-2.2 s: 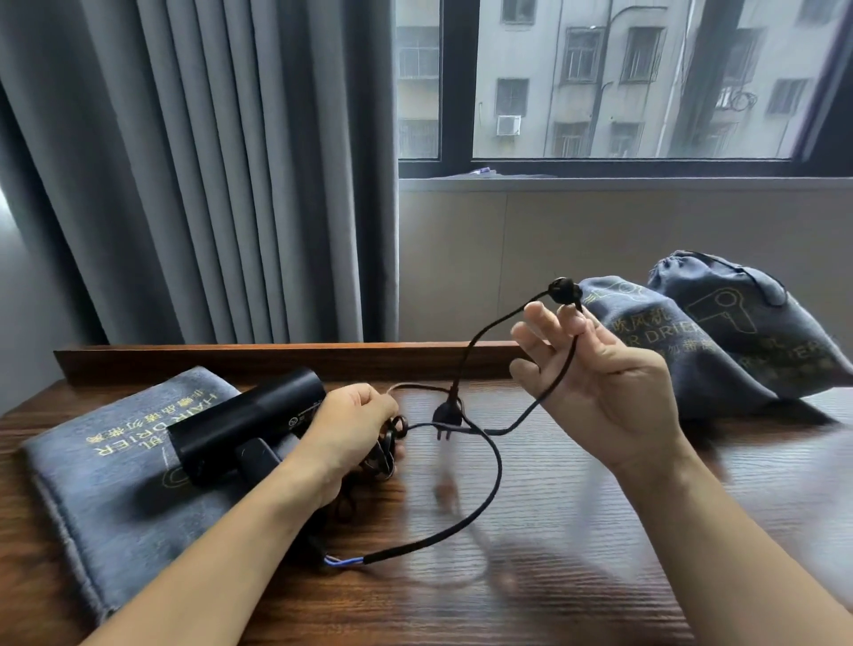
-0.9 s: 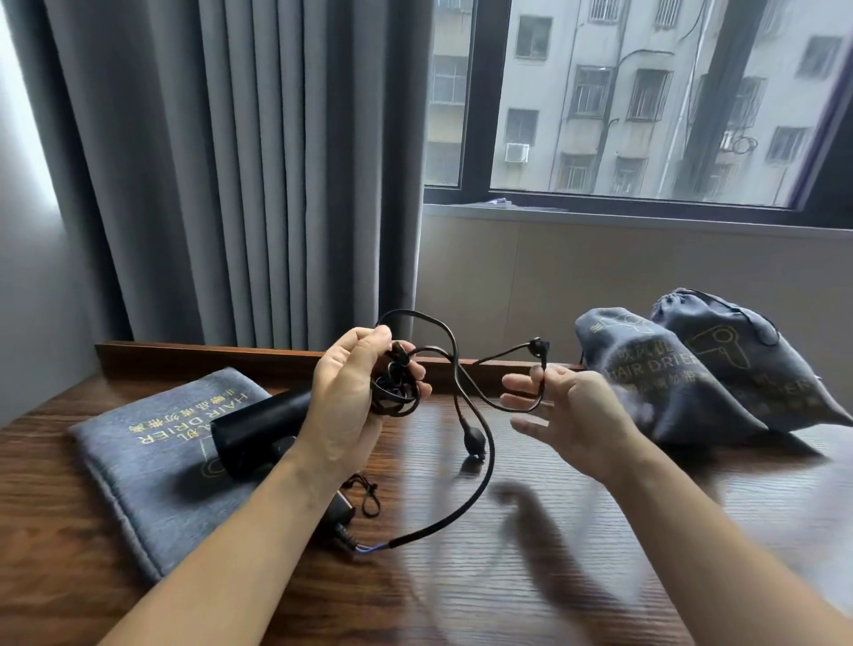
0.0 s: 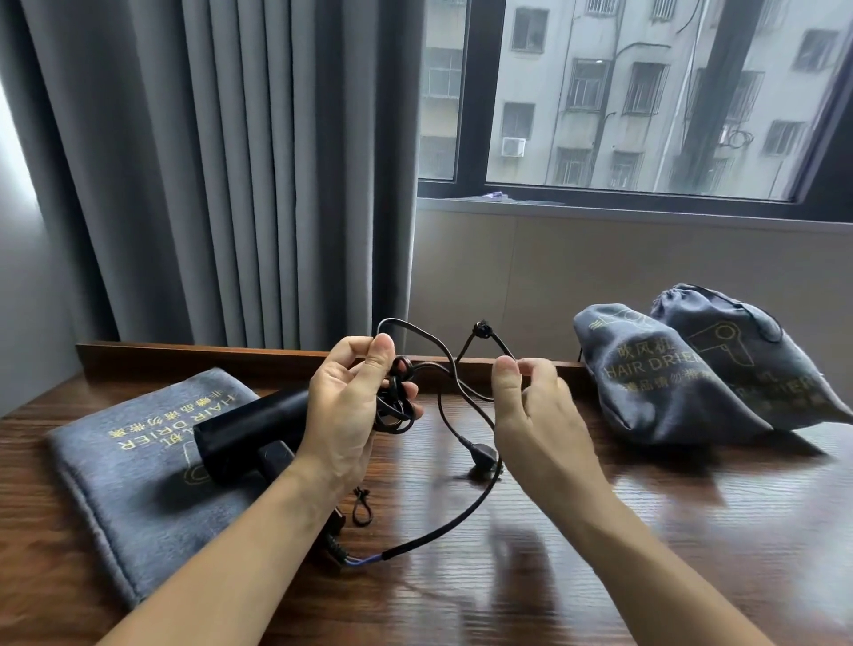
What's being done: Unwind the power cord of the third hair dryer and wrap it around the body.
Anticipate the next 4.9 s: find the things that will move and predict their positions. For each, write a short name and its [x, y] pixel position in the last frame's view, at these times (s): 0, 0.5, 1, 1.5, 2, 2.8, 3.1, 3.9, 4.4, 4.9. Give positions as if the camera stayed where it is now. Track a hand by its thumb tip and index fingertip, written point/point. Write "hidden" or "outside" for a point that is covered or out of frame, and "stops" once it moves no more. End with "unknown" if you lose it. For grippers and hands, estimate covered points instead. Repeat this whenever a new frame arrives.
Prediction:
black hair dryer: [256, 434] [278, 430] stops
black power cord with plug: [424, 386] [443, 404] [452, 419] [444, 405] [448, 399] [426, 369] [430, 377] [438, 401] [439, 409] [451, 440]
left hand: [388, 337]/[394, 351] [427, 368]/[434, 382] [439, 389]/[450, 382] [418, 364]/[435, 372] [427, 369]/[441, 377] [393, 348]/[406, 354] [399, 353]/[409, 358] [422, 360]/[434, 369] [433, 373]/[439, 372] [442, 413]/[454, 394]
right hand: [499, 357]/[501, 368] [548, 348]/[540, 356] [558, 357]/[554, 362] [542, 361]/[536, 368] [512, 405]/[532, 431] [463, 375]/[458, 398] [517, 371]/[523, 409] [525, 428]/[545, 422] [457, 388]/[460, 398] [466, 408]/[474, 418]

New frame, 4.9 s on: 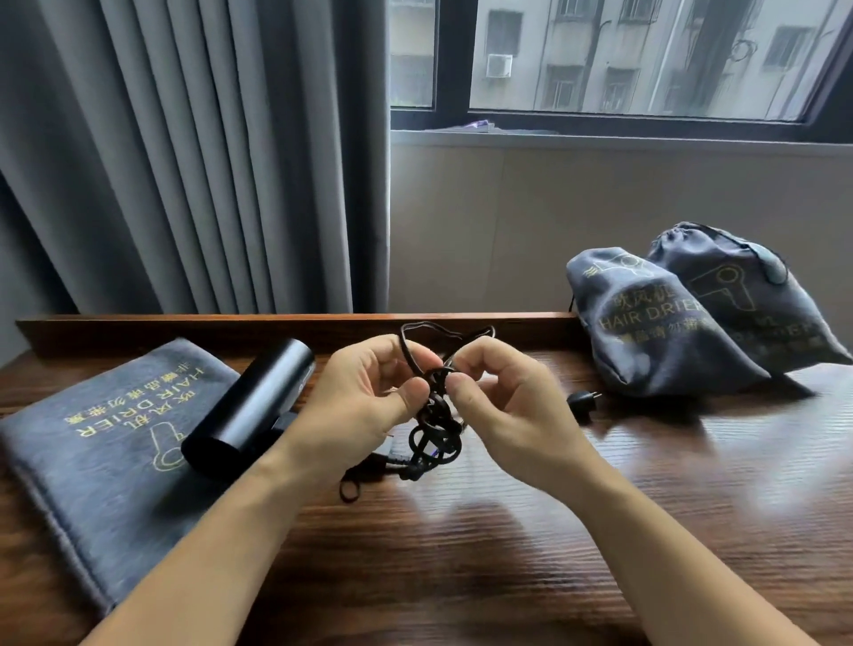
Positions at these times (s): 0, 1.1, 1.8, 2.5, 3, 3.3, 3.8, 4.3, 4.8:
black power cord with plug: [436, 416] [440, 413] [444, 425] [441, 392] [449, 385] [441, 386] [433, 387] [432, 393] [425, 401]
left hand: [425, 386]/[438, 366] [437, 394]/[442, 333] [436, 396]/[437, 390] [427, 381]/[406, 380] [437, 385]/[424, 367] [404, 386]/[388, 388] [400, 374]/[376, 400] [409, 367]/[367, 328] [410, 367]/[409, 310]
right hand: [451, 380]/[460, 392] [507, 397]/[490, 385] [451, 378]/[460, 375] [483, 388]/[473, 381] [485, 380]/[475, 359] [494, 385]/[489, 361] [477, 384]/[479, 333] [481, 391]/[482, 288] [472, 403]/[418, 371]

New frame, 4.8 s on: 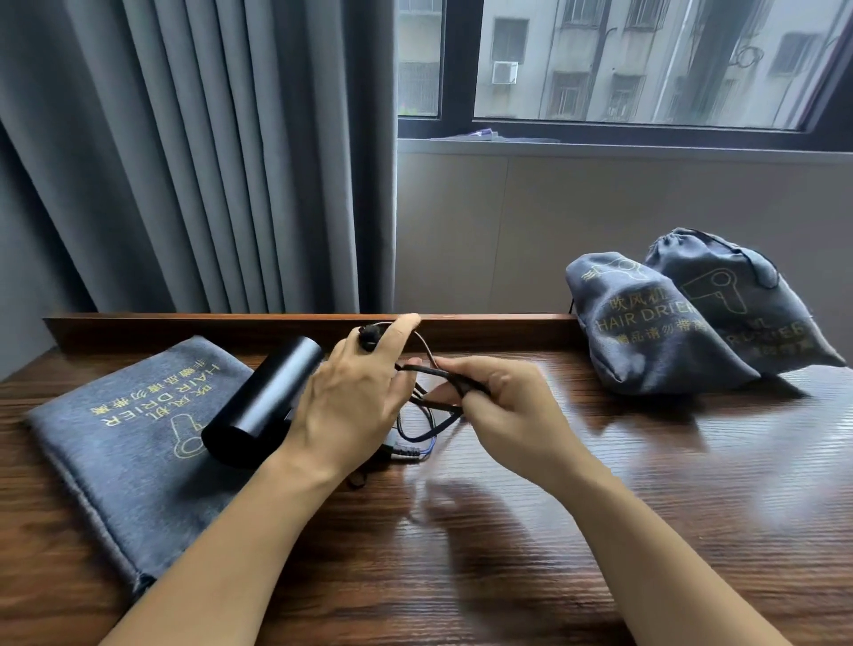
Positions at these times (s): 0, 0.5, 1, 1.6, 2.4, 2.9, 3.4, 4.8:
black power cord with plug: [429, 393] [447, 395] [425, 377] [429, 389] [422, 399] [435, 399] [436, 400] [412, 402]
left hand: [415, 361]/[414, 309] [424, 373]/[428, 368] [387, 350]/[407, 298] [405, 353]/[396, 270] [392, 345]/[413, 363] [414, 351]/[399, 380] [387, 332]/[399, 365] [386, 325]/[409, 359]
right hand: [474, 396]/[423, 365] [472, 356]/[497, 374] [473, 363]/[451, 364] [482, 385]/[480, 392] [496, 397]/[475, 398] [553, 225]/[540, 357] [643, 281]/[593, 293] [536, 370]/[523, 382]

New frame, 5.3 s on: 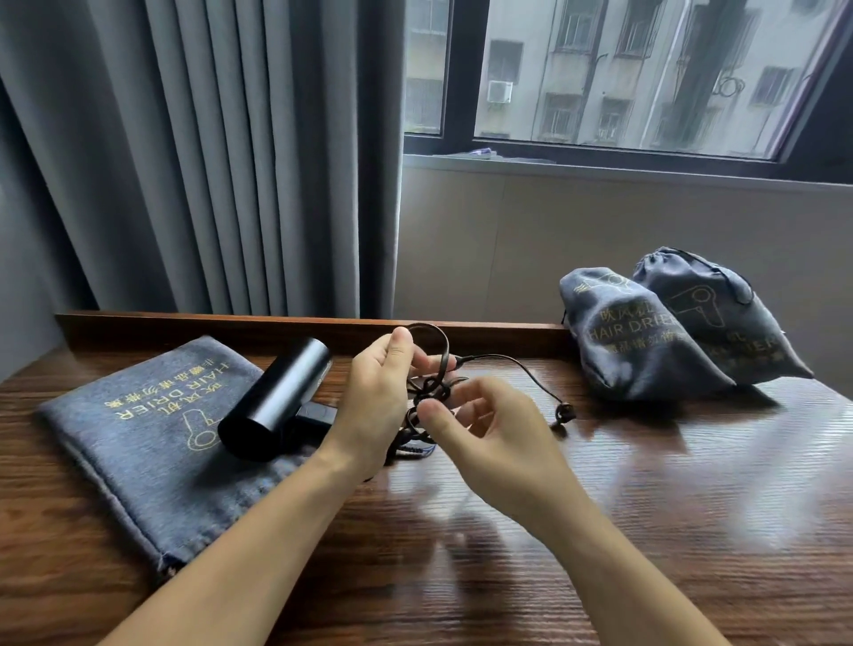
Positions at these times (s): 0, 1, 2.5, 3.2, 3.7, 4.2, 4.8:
black power cord with plug: [431, 389] [493, 374] [452, 376] [441, 366] [445, 379] [443, 391] [429, 402]
left hand: [400, 328]/[426, 368] [438, 359]/[444, 359] [435, 382]/[448, 367] [403, 349]/[434, 344] [420, 370]/[435, 368] [432, 385]/[466, 373] [392, 416]/[444, 435]
right hand: [421, 406]/[444, 414] [513, 369]/[524, 385] [485, 360]/[478, 369] [508, 320]/[491, 370] [511, 329]/[493, 358] [524, 328]/[502, 356] [496, 344]/[496, 373]

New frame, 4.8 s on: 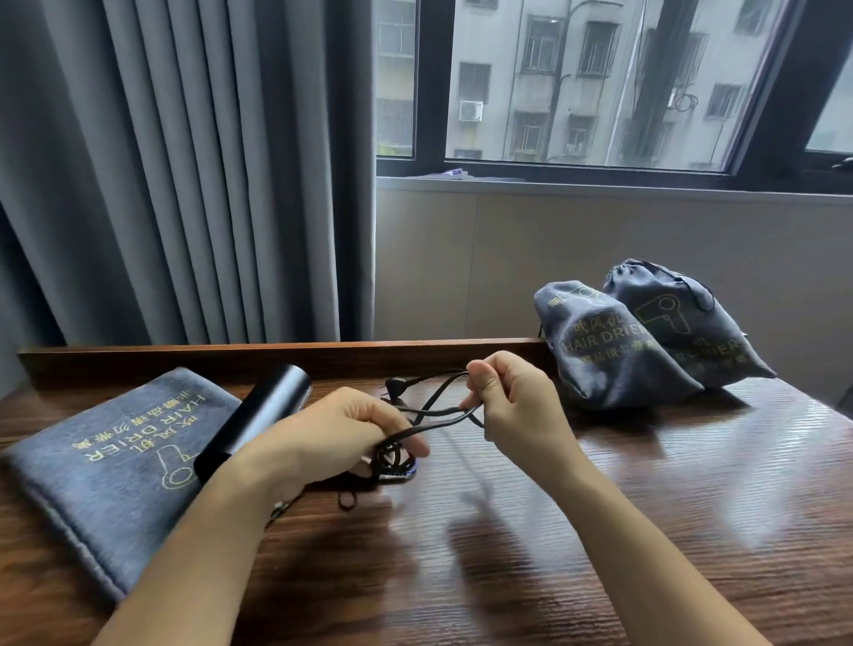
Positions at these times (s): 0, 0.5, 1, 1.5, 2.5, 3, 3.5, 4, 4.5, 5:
black power cord with plug: [409, 425] [407, 386] [428, 410] [418, 400] [404, 420] [409, 429] [417, 402] [435, 377] [428, 354] [417, 362]
left hand: [373, 441]/[425, 458] [435, 381]/[419, 367] [431, 411]/[428, 415] [378, 396]/[399, 395] [412, 356]/[387, 398] [414, 436]/[412, 431] [386, 456]/[391, 443] [439, 538]/[450, 536] [406, 377]/[388, 318] [408, 370]/[408, 424]
right hand: [473, 363]/[475, 391] [437, 348]/[444, 368] [435, 369]/[439, 384] [462, 360]/[463, 375] [428, 382]/[434, 400] [439, 375]/[440, 391] [481, 353]/[476, 374] [524, 336]/[509, 352] [507, 333]/[492, 351] [491, 335]/[493, 355]

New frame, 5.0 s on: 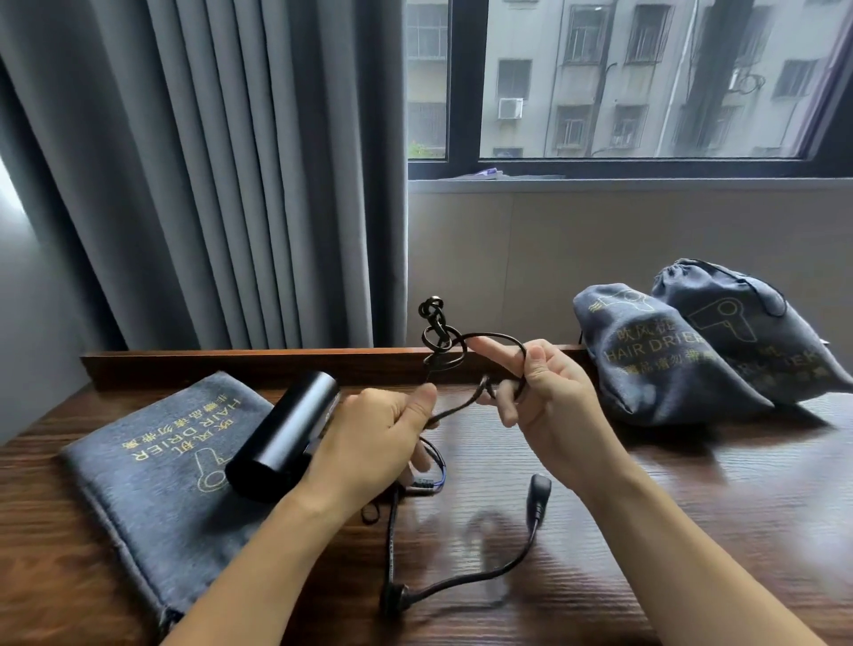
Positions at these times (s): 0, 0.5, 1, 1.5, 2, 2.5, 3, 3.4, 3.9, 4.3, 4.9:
black power cord with plug: [443, 373] [432, 399] [469, 438] [458, 455] [453, 425] [442, 432] [434, 430] [429, 443] [443, 456] [427, 428] [419, 441]
left hand: [433, 382]/[433, 438] [415, 379]/[436, 410] [462, 415]/[453, 457] [451, 409]/[456, 450] [412, 398]/[425, 424] [398, 392]/[413, 408] [379, 384]/[379, 373] [378, 390]/[404, 410] [411, 389]/[427, 407] [399, 377]/[424, 392] [379, 374]/[403, 374]
right hand: [522, 345]/[524, 367] [476, 403]/[484, 418] [473, 413]/[463, 415] [448, 413]/[474, 433] [501, 373]/[510, 386] [503, 350]/[458, 388] [516, 345]/[468, 372] [514, 397]/[483, 406] [465, 388]/[460, 459] [431, 392]/[426, 428] [517, 358]/[495, 393]

